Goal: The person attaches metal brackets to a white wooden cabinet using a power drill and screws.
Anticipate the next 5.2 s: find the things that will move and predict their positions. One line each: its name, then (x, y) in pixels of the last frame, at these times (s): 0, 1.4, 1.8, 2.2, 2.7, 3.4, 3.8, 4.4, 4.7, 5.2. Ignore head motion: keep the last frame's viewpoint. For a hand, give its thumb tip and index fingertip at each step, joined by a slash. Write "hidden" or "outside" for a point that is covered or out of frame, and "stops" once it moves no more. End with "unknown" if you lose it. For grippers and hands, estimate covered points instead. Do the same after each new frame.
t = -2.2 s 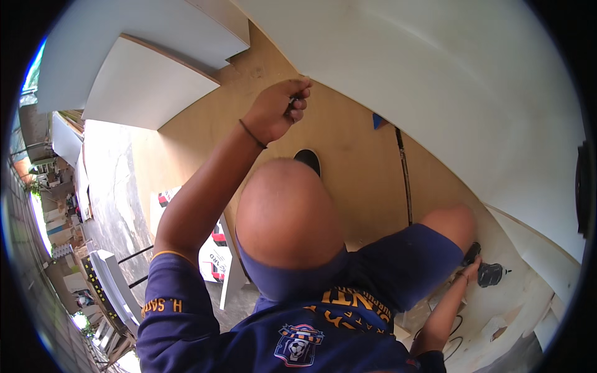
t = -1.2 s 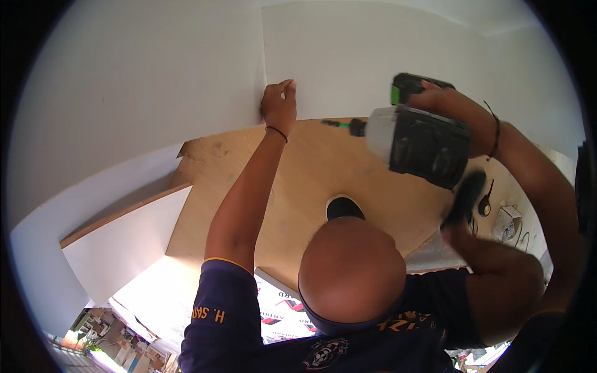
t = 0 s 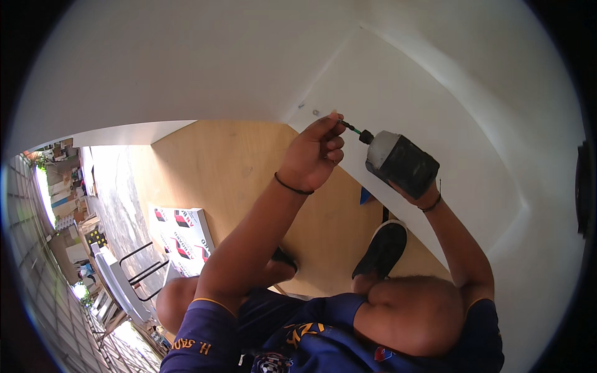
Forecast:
black and grey cordless drill: (401, 163) (400, 184) (398, 186) (355, 198) stops
small metal bracket: hidden (305, 138) (297, 112) (285, 73) (239, 73) (156, 86) (160, 72) (163, 69) (162, 72) (157, 74)
small screw: (340, 120) (354, 122) stops
left hand: (333, 115)/(336, 120) (306, 127)/(308, 126) (306, 106)/(309, 103) (281, 81)/(286, 55) (200, 136)/(221, 60) (144, 112)/(113, 101) (157, 88)/(151, 80) (156, 83)/(147, 80) stops
right hand: (383, 181)/(385, 157) (390, 184)/(388, 168) (389, 187)/(392, 162) (444, 171)/(441, 139) (229, 106)/(210, 78) (165, 86)/(167, 76) (166, 72)/(169, 64) (166, 67)/(192, 54) (166, 69)/(195, 57) (161, 70)/(170, 59)

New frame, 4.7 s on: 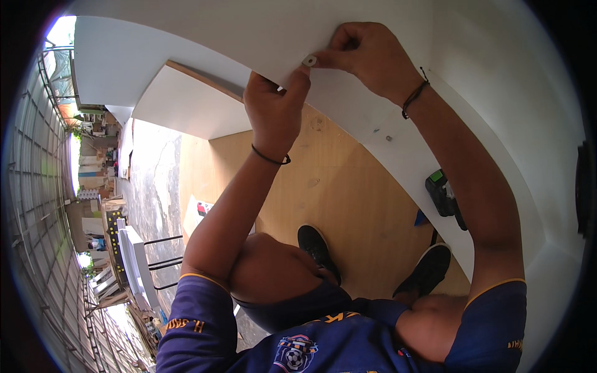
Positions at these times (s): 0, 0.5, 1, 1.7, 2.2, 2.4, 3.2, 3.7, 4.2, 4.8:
black and grey cordless drill: (445, 198) (445, 198) (445, 198) (445, 198) (445, 198) (445, 198) (461, 202) (463, 181) (424, 154) (394, 133)
small metal bracket: (311, 61) (308, 59) (305, 57) (300, 57) (298, 56) (299, 54) (292, 56) (294, 56) (294, 53) (300, 55)
small screw: (440, 145) (440, 145) (440, 145) (440, 145) (440, 145) (440, 145) (433, 145) (419, 119) (328, 69) (307, 61)
left hand: (303, 68)/(292, 65) (304, 64)/(294, 62) (301, 63)/(280, 57) (297, 65)/(278, 56) (295, 64)/(273, 51) (291, 65)/(271, 56) (287, 65)/(269, 52) (291, 68)/(271, 53) (293, 65)/(272, 55) (298, 67)/(278, 55)
right hand: (316, 59)/(340, 60) (319, 58)/(325, 52) (319, 55)/(328, 55) (317, 54)/(330, 51) (435, 90)/(436, 78) (493, 166)/(486, 152) (442, 207)/(446, 188) (446, 193)/(446, 178) (423, 171)/(425, 149) (389, 147)/(393, 122)

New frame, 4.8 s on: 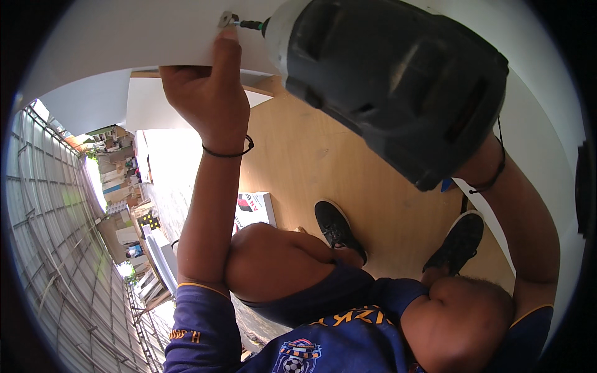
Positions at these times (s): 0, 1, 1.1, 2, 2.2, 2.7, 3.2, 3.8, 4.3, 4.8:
black and grey cordless drill: (387, 84) (385, 82) (387, 82) (378, 84) (371, 90) (372, 92) (371, 90) (378, 89) (375, 86) (373, 82)
left hand: (228, 34)/(202, 31) (216, 46)/(194, 43) (218, 45)/(194, 40) (226, 39)/(197, 38) (224, 42)/(193, 42) (222, 40)/(193, 38) (226, 35)/(193, 32) stops
right hand: (381, 107)/(379, 68) (363, 98)/(368, 68) (365, 98)/(371, 67) (331, 67)/(353, 53) (337, 130)/(333, 53) (334, 119)/(331, 51) (343, 118)/(340, 48) (356, 117)/(347, 47) (358, 99)/(336, 42) (358, 83)/(336, 39)

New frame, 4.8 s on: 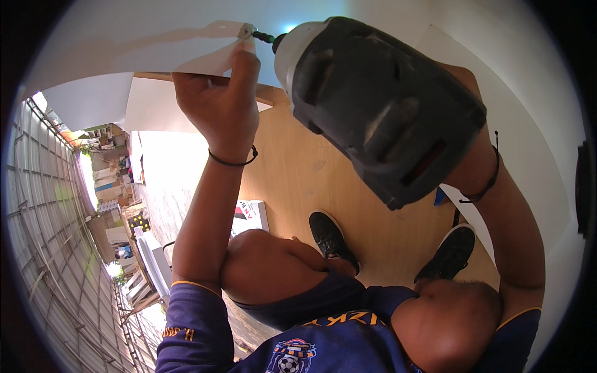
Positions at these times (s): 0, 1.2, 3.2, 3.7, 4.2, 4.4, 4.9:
black and grey cordless drill: (381, 106) (377, 96) (369, 104) stops
left hand: (247, 48)/(210, 39) (247, 51)/(210, 42) (235, 40)/(239, 33) (232, 40)/(241, 33) (235, 36)/(239, 32) (237, 36)/(240, 32) (239, 35)/(243, 33)
right hand: (369, 109)/(350, 62) (347, 129)/(340, 63) (356, 127)/(344, 54) (356, 121)/(341, 53) (363, 107)/(344, 52) (362, 108)/(342, 50) (360, 111)/(340, 53)

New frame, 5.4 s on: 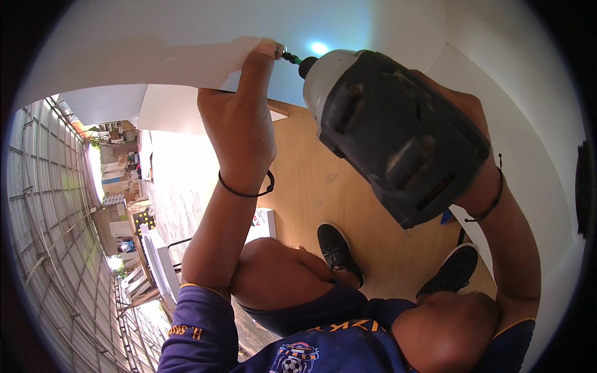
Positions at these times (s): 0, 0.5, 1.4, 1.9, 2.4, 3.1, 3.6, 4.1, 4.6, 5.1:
black and grey cordless drill: (395, 132) (398, 132) (465, 172) (532, 178) (522, 189) (527, 191) (525, 191) (526, 190) (522, 188) (520, 189)
small screw: hidden hidden hidden (395, 115) hidden hidden hidden hidden hidden (528, 114)
left hand: (268, 52)/(272, 48) (263, 51)/(268, 50) (275, 98)/(282, 74) (394, 160)/(384, 144) (402, 134)/(393, 118) (396, 133)/(389, 120) (397, 128)/(390, 124) (395, 134)/(389, 132) (482, 116)/(485, 117) (518, 109)/(519, 115)
right hand: (384, 142)/(369, 81) (382, 150)/(369, 83) (455, 187)/(455, 150) (511, 181)/(514, 172) (503, 187)/(514, 171) (514, 187)/(517, 179) (508, 190)/(515, 173) (506, 183)/(512, 173) (503, 184)/(508, 171) (501, 185)/(505, 177)

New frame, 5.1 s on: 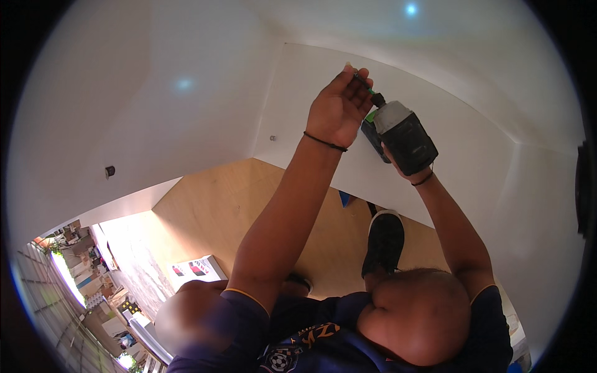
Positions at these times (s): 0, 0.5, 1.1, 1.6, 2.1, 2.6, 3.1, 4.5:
small metal bracket: (272, 138) (272, 138) (272, 138) (275, 126) (278, 111) (292, 102) (345, 135) (283, 60)
small screw: (351, 68) (352, 68) (355, 70) (363, 66) (365, 72) (356, 71) (356, 71) hidden
left hand: (347, 68)/(354, 72) (345, 68)/(354, 70) (347, 84)/(353, 88) (282, 137)/(277, 135) (279, 113)/(280, 111) (291, 107)/(289, 93) (342, 140)/(334, 124) (244, 94)/(250, 56)
right hand: (383, 144)/(382, 134) (384, 143)/(383, 134) (383, 141)/(382, 130) (392, 139)/(391, 123) (391, 141)/(395, 126) (432, 125)/(432, 99) (365, 138)/(354, 124) (318, 57)/(298, 42)

